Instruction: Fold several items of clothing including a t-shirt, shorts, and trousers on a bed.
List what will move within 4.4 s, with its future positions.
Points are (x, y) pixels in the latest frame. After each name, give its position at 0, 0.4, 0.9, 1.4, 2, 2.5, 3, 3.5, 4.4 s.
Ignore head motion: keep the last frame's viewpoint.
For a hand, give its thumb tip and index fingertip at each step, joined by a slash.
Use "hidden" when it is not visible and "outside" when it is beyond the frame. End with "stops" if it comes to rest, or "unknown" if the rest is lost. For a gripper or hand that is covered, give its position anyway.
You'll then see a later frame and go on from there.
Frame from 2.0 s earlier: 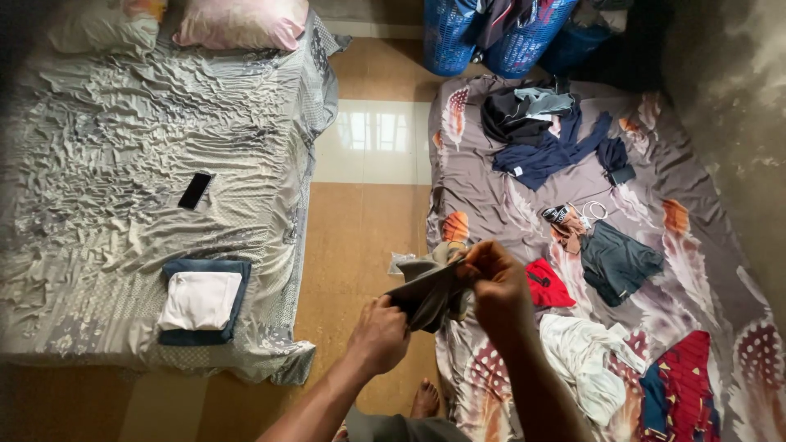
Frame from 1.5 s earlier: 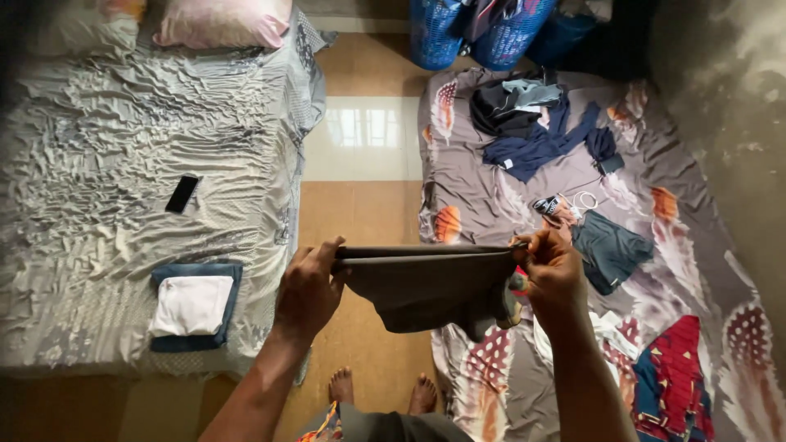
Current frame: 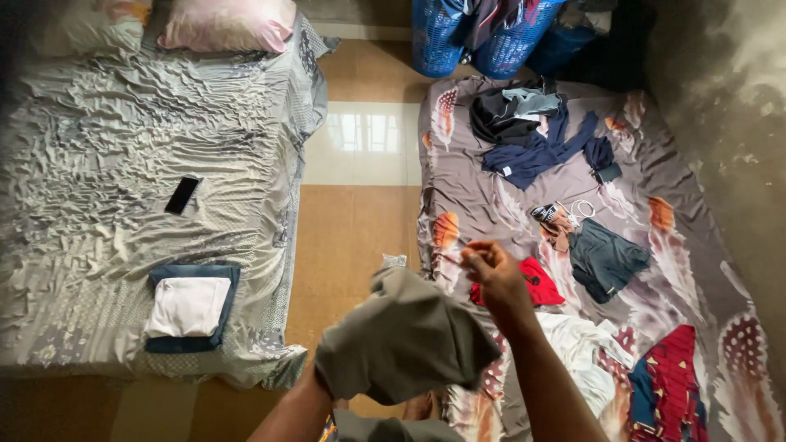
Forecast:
olive-grey shorts with tan waistband: (403, 336) (389, 320) (390, 329) (412, 316) (413, 316) (412, 314) (418, 305) (424, 299) (420, 320)
left hand: (402, 331)/(398, 324) (389, 317)/(392, 305) (353, 303)/(364, 292) (353, 301)/(373, 294) (355, 304)/(382, 304) (363, 297)/(395, 295) (357, 286)/(388, 291) (387, 309)/(380, 275) (350, 267)/(371, 272)
right hand: (470, 252)/(467, 249) (449, 281)/(431, 305) (436, 312)/(417, 305) (467, 289)/(438, 295) (474, 275)/(441, 281) (466, 282)/(452, 284) (471, 279)/(478, 261) (479, 289)/(464, 263) (480, 251)/(472, 244)

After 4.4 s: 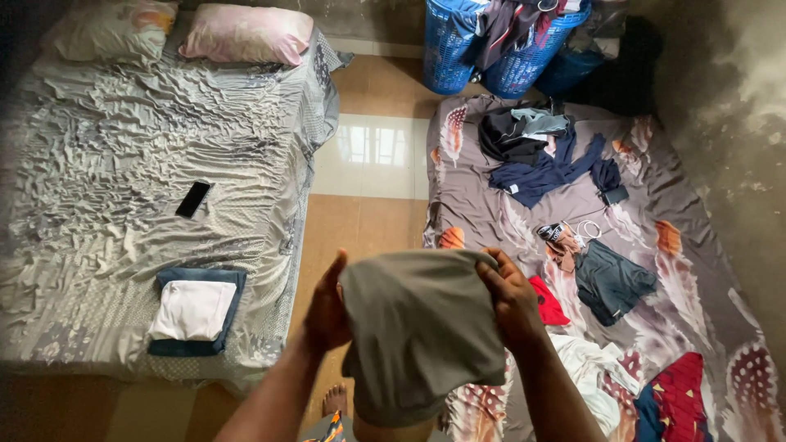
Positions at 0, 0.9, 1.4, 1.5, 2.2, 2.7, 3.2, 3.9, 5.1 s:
olive-grey shorts with tan waistband: (421, 329) (385, 318) (371, 304) (371, 304) (383, 300) (393, 311) (382, 291) (425, 299) (410, 315)
left hand: (353, 273)/(374, 278) (337, 282)/(364, 274) (343, 303)/(358, 279) (347, 306)/(362, 285) (348, 281)/(396, 287) (340, 284)/(400, 290) (359, 294)/(385, 297) (381, 321)/(400, 313) (385, 313)/(405, 304)
right hand: (483, 262)/(476, 255) (438, 306)/(448, 262) (389, 360)/(361, 326) (388, 342)/(370, 321) (371, 320)/(384, 277) (409, 294)/(407, 261) (387, 344)/(368, 310) (482, 300)/(440, 301) (469, 273)/(454, 271)

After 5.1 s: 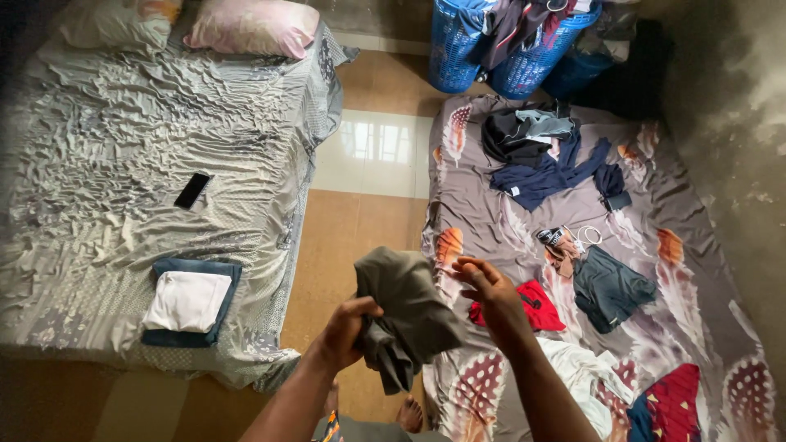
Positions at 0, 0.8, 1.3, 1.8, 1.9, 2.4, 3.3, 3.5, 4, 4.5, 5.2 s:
olive-grey shorts with tan waistband: (404, 311) (434, 309) (425, 312) (441, 317) (445, 310) (429, 321) (360, 321) (329, 315) (263, 316) (217, 305) (226, 253)
left hand: (379, 307)/(400, 299) (389, 301)/(403, 303) (397, 307)/(413, 289) (409, 307)/(419, 295) (398, 300)/(410, 294) (387, 314)/(394, 289) (287, 300)/(309, 288) (254, 296)/(280, 285) (185, 302)/(207, 290) (137, 297)/(161, 284) (146, 251)/(170, 242)
right hand: (464, 271)/(450, 269) (459, 317)/(445, 311) (468, 304)/(462, 295) (478, 307)/(454, 306) (484, 304)/(458, 302) (491, 304)/(475, 310) (424, 287)/(393, 286) (396, 277)/(370, 276) (326, 273)/(305, 279) (273, 257)/(257, 266) (275, 212)/(263, 221)

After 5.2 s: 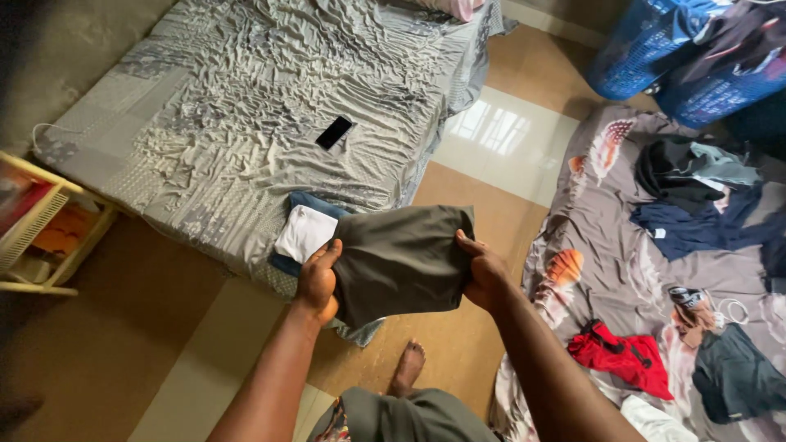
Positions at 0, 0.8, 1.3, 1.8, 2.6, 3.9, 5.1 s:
olive-grey shorts with tan waistband: (402, 262) (339, 182) (309, 153) (302, 156) (288, 191) (300, 214) (294, 210)
left hand: (336, 242)/(353, 235) (302, 189)/(319, 186) (285, 161)/(303, 162) (274, 175)/(289, 172) (260, 211)/(272, 213) (279, 231)/(276, 223) (285, 265)/(296, 222)
right hand: (458, 232)/(441, 236) (416, 185)/(401, 190) (398, 177)/(378, 182) (378, 181)/(360, 187) (343, 221)/(329, 226) (327, 249)/(341, 247) (295, 272)/(316, 233)

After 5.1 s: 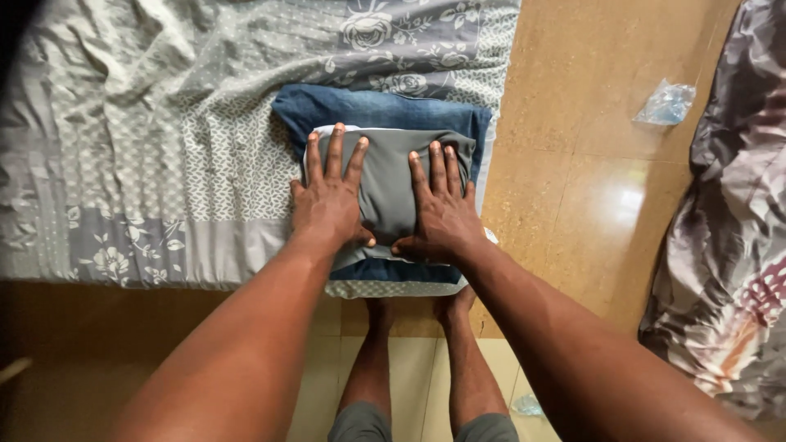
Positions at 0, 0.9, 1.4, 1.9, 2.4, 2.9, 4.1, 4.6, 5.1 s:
left hand: (371, 243)/(362, 137) (369, 246)/(364, 141) (371, 246)/(364, 141) (369, 245)/(358, 140) (351, 244)/(350, 149) (362, 168)/(350, 74) (722, 199)/outside outside outside
right hand: (397, 252)/(415, 153) (395, 255)/(414, 157) (396, 255)/(415, 157) (396, 254)/(412, 154) (456, 255)/(437, 185) (583, 180)/(594, 124) outside outside outside

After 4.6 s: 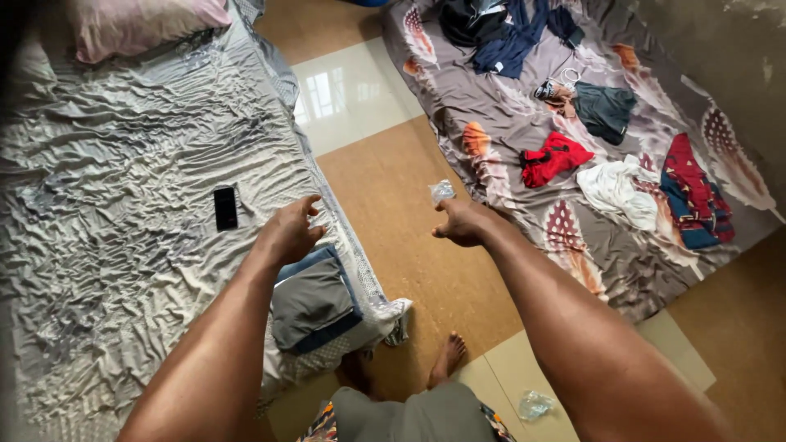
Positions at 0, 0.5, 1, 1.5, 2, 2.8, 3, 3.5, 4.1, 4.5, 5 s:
red garment with black trim: (554, 160) (554, 160) (554, 160) (554, 160) (554, 160) (554, 160) (554, 160) (554, 160) (554, 160) (530, 181) (531, 191)
left hand: (324, 229)/(318, 195) (393, 215)/(389, 183) (479, 193)/(476, 161) (515, 162)/(514, 133) (519, 142)/(520, 117) (524, 113)/(517, 92) (529, 107)/(520, 88) (547, 105)/(537, 92) (521, 139)/(513, 129) (501, 164)/(493, 156) (493, 168)/(482, 160)
right hand: (434, 232)/(441, 206) (501, 224)/(505, 200) (580, 209)/(583, 187) (616, 201)/(621, 182) (617, 184)/(620, 173) (600, 148)/(599, 138) (606, 150)/(599, 138) (591, 163)/(585, 156) (537, 189)/(534, 185) (515, 206)/(508, 196) (522, 220)/(516, 216)

